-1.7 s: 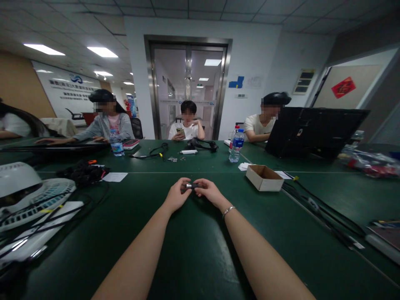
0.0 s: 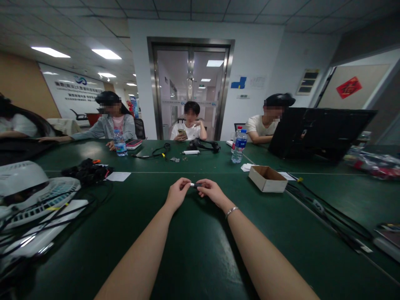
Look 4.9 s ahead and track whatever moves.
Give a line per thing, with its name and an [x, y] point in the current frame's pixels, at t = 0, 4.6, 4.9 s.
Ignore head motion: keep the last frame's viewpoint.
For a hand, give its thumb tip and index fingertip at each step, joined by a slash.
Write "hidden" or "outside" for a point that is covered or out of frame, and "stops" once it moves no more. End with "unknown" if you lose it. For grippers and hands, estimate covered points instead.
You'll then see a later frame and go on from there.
black and silver plug connector: [196, 185] [367, 241] [367, 241]
black and silver plug connector: [37, 255] hidden [197, 200]
left hand: [190, 184]/[191, 184] [200, 205]/[203, 205] [198, 203]/[202, 197]

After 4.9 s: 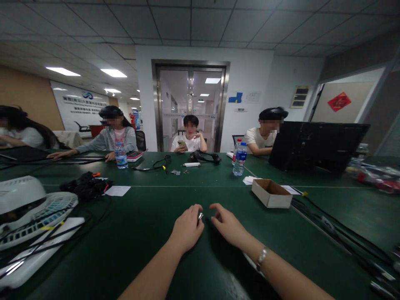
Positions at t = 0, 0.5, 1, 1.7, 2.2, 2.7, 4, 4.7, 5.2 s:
black and silver plug connector: [200, 217] [196, 206] [200, 209] stops
left hand: [200, 220]/[204, 214] [198, 206]/[197, 199] [202, 206]/[196, 203] [199, 207]/[197, 202] stops
right hand: [213, 218]/[210, 210] [198, 221]/[200, 213] [199, 215]/[201, 209] stops

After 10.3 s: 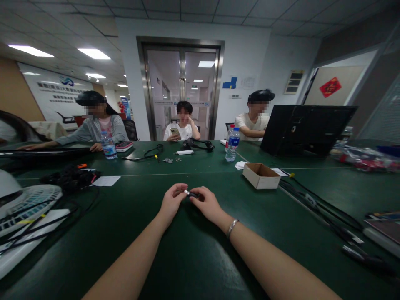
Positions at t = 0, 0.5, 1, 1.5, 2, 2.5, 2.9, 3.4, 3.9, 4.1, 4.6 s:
left hand: [188, 193]/[187, 187] [188, 193]/[187, 187] [188, 191]/[187, 187] [188, 192]/[187, 187] [188, 191]/[189, 193] [189, 191]/[189, 191] [189, 188]/[185, 199] [189, 194]/[189, 193] [189, 190]/[187, 202] [188, 191]/[187, 193] [187, 189]/[186, 200]

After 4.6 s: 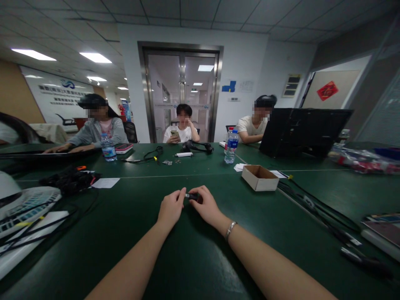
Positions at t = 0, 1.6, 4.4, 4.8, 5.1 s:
black and silver plug connector: [358, 258] [358, 258] [217, 220] [193, 205] [192, 202]
black and silver plug connector: [191, 197] [192, 194] hidden hidden [26, 262]
left hand: [186, 190]/[185, 201] [184, 191]/[189, 190] unknown
right hand: [192, 201]/[190, 194] [192, 199]/[191, 194] [215, 220]/[211, 221] [191, 206]/[188, 207] [190, 205]/[186, 203]

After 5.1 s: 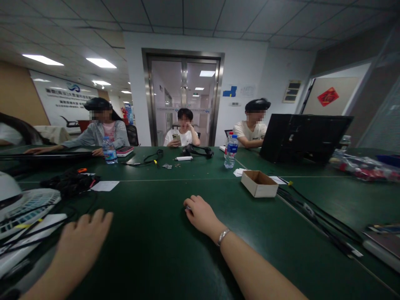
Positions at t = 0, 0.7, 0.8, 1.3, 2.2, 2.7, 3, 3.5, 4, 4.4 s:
left hand: [116, 226]/[126, 216] [175, 211]/[179, 201] [157, 210]/[159, 200] [93, 226]/[99, 215] [184, 216]/[192, 209] [186, 212]/[188, 213] [184, 208]/[189, 207] stops
right hand: [187, 211]/[183, 208] [189, 210]/[184, 203] [188, 210]/[184, 204] [188, 210]/[185, 206] [187, 211]/[182, 197] [191, 207]/[187, 197] [194, 207]/[188, 197] [187, 211]/[185, 206] [186, 211]/[182, 207] [188, 210]/[189, 204]

